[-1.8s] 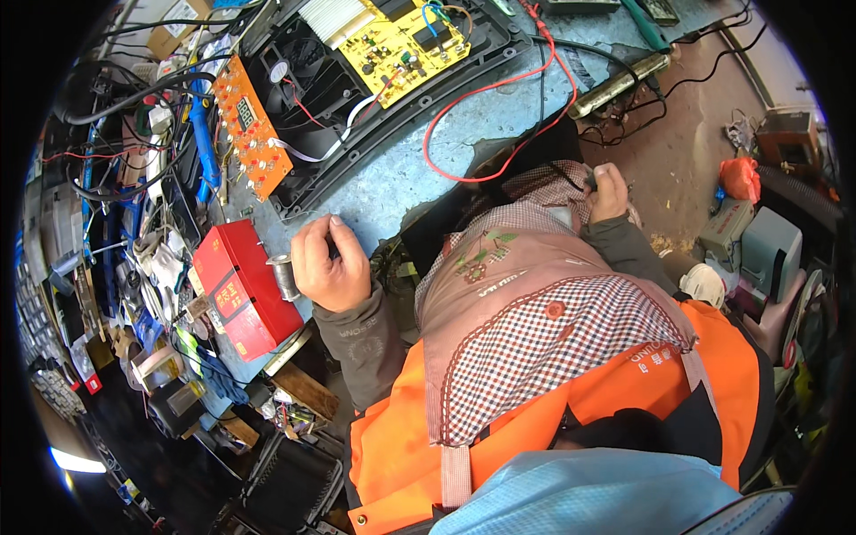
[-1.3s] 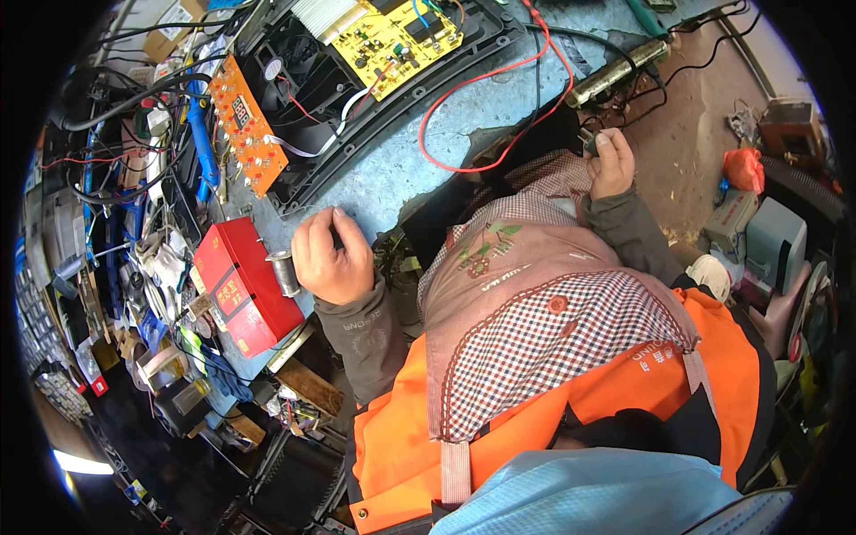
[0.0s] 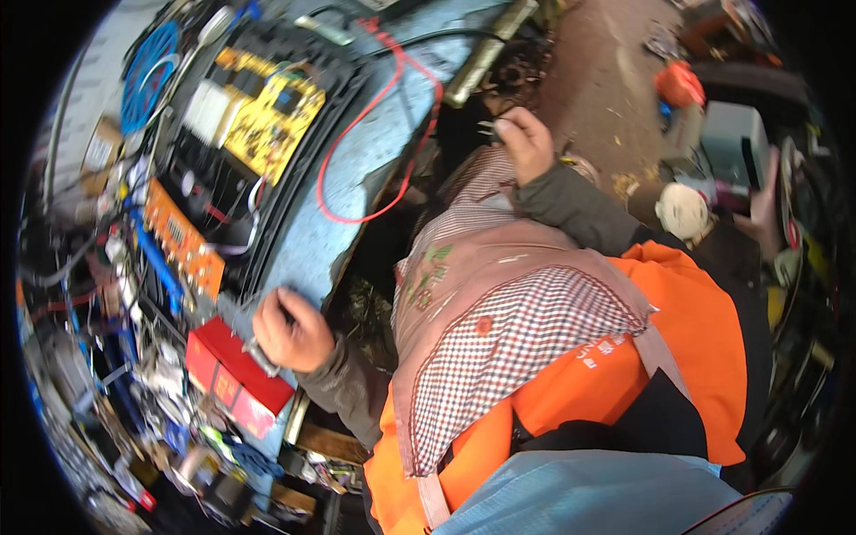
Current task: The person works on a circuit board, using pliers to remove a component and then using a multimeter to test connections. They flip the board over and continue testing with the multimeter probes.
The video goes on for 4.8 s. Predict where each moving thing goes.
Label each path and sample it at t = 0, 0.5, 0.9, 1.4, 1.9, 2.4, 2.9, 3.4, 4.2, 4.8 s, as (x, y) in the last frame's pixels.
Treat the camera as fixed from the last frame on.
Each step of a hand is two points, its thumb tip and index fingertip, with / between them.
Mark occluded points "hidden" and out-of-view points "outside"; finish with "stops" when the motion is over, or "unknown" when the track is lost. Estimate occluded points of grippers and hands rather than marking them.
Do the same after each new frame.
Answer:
black power plug with cord: (496, 131) (511, 89) (498, 78) (496, 89) (497, 84) (461, 104) stops
right hand: (496, 123)/(495, 130) (513, 80)/(506, 92) (504, 70)/(497, 79) (507, 61)/(503, 72) (513, 59)/(504, 69) (464, 143)/(457, 125) (424, 175)/(395, 152) (426, 169)/(395, 151) (426, 167)/(396, 151) unknown

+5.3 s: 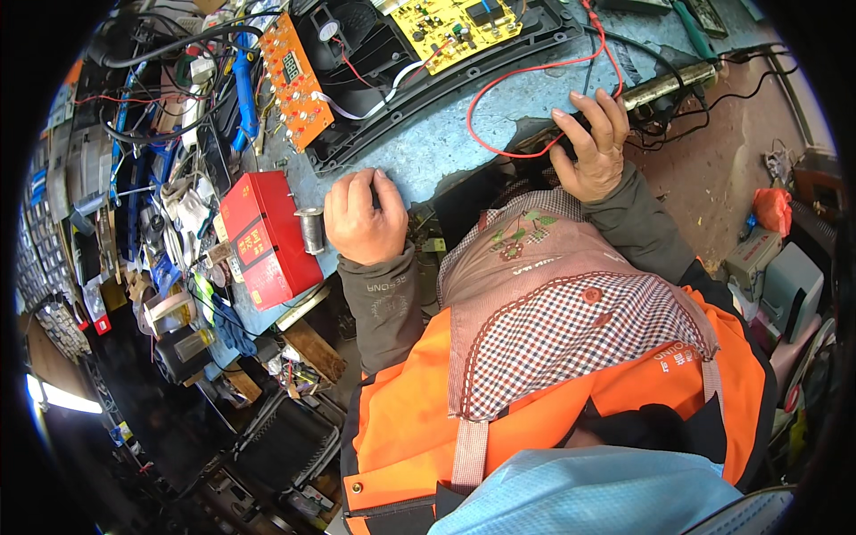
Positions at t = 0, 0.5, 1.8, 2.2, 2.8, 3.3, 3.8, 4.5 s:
left hand: (375, 173)/(371, 172) (374, 173)/(371, 171) (379, 173)/(375, 170) (379, 174)/(374, 170) (344, 146)/(259, 146) (355, 133)/(275, 129) (344, 137)/(285, 125) (340, 135)/(274, 132)

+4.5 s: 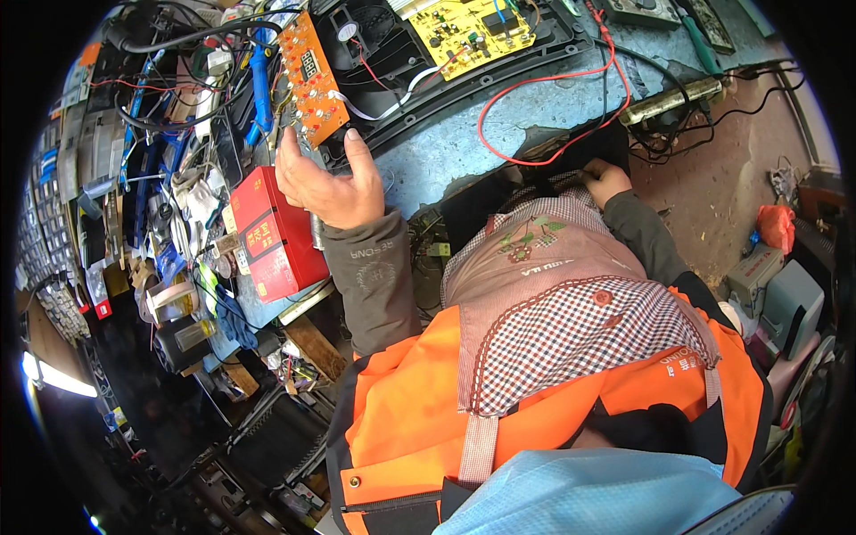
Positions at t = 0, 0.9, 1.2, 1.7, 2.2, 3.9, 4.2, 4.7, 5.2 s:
right hand: (581, 175)/(584, 170) (582, 174)/(584, 169) (582, 174)/(584, 170) (581, 174)/(584, 170) (581, 174)/(584, 170) (675, 114)/(654, 119) (678, 113)/(657, 128) (678, 121)/(652, 118) (675, 106)/(662, 127)

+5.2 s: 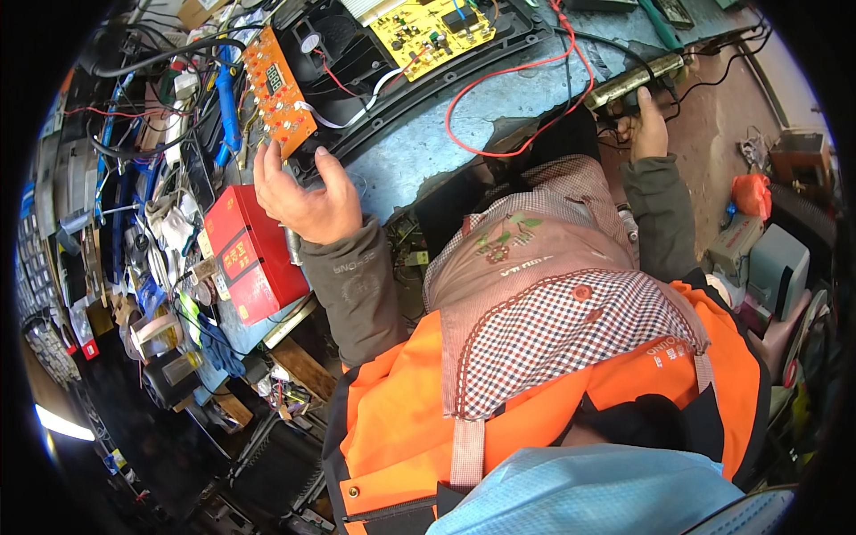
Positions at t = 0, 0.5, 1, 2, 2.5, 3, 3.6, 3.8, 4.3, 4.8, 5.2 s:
black power plug with cord: (625, 110) (573, 167) (542, 171) (540, 172) (539, 171) (539, 171) (539, 172) (537, 172) (539, 173) (556, 162) (599, 124)
left hand: (318, 151)/(272, 140) (316, 154)/(275, 143) (310, 155)/(275, 141) (310, 156)/(282, 141) (310, 157)/(283, 141) (310, 157)/(282, 142) (302, 163)/(281, 149) (295, 172)/(280, 160) (296, 170)/(292, 162) (287, 171)/(287, 162) (287, 174)/(288, 163)
right hand: (639, 88)/(628, 110) (583, 166)/(576, 169) (539, 176)/(538, 165) (545, 168)/(541, 164) (545, 168)/(541, 164) (544, 167)/(540, 163) (544, 167)/(540, 162) (544, 167)/(540, 162) (540, 183)/(537, 170) (547, 177)/(550, 153) (616, 118)/(594, 115)

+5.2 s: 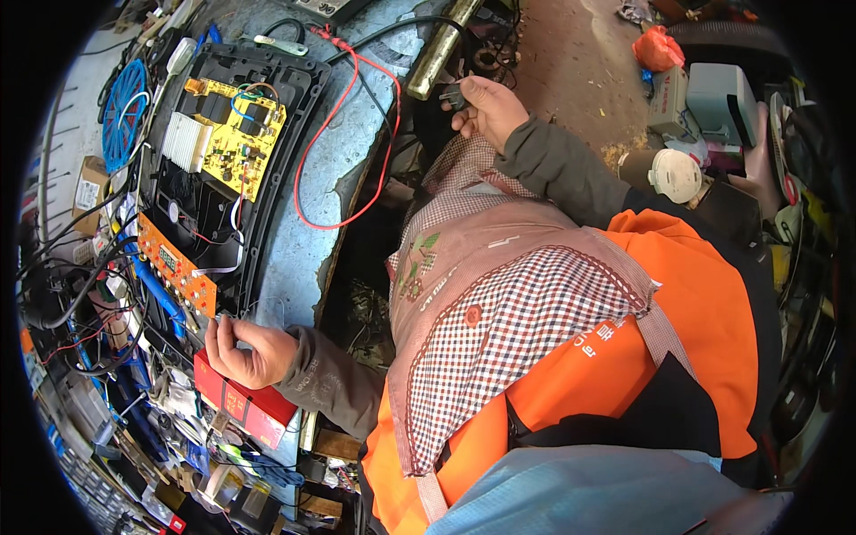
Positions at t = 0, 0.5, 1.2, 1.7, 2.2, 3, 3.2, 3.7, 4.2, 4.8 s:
black power plug with cord: (455, 96) (463, 91) (459, 89) (452, 86) (455, 82) (461, 76) stops
right hand: (461, 82)/(444, 92) (477, 65)/(451, 84) (469, 67)/(443, 78) (462, 73)/(449, 86) (452, 65)/(446, 70) (476, 86)/(468, 92) (475, 89)/(467, 94) (472, 91)/(466, 96) (469, 86)/(451, 91) (467, 86)/(446, 93)

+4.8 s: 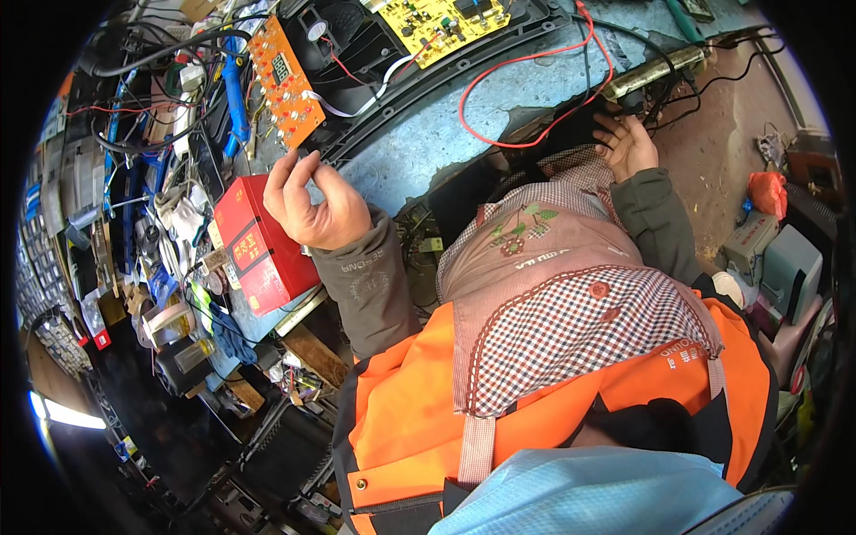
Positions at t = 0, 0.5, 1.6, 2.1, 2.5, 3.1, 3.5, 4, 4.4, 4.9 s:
black power plug with cord: (630, 102) (630, 102) (630, 102) (630, 102) (630, 102) (630, 102) (630, 102) (631, 104) (607, 136) hidden
left hand: (312, 169)/(313, 153) (314, 165)/(314, 152) (313, 162)/(311, 149) (344, 146)/(271, 123) (324, 159)/(259, 144) (313, 170)/(253, 153) (309, 174)/(306, 152) (319, 168)/(322, 148) (319, 171)/(322, 152) (327, 191)/(333, 170)
right hand: (629, 113)/(607, 105) (622, 110)/(594, 106) (610, 107)/(574, 103) (617, 122)/(589, 119) (610, 123)/(586, 122) unknown

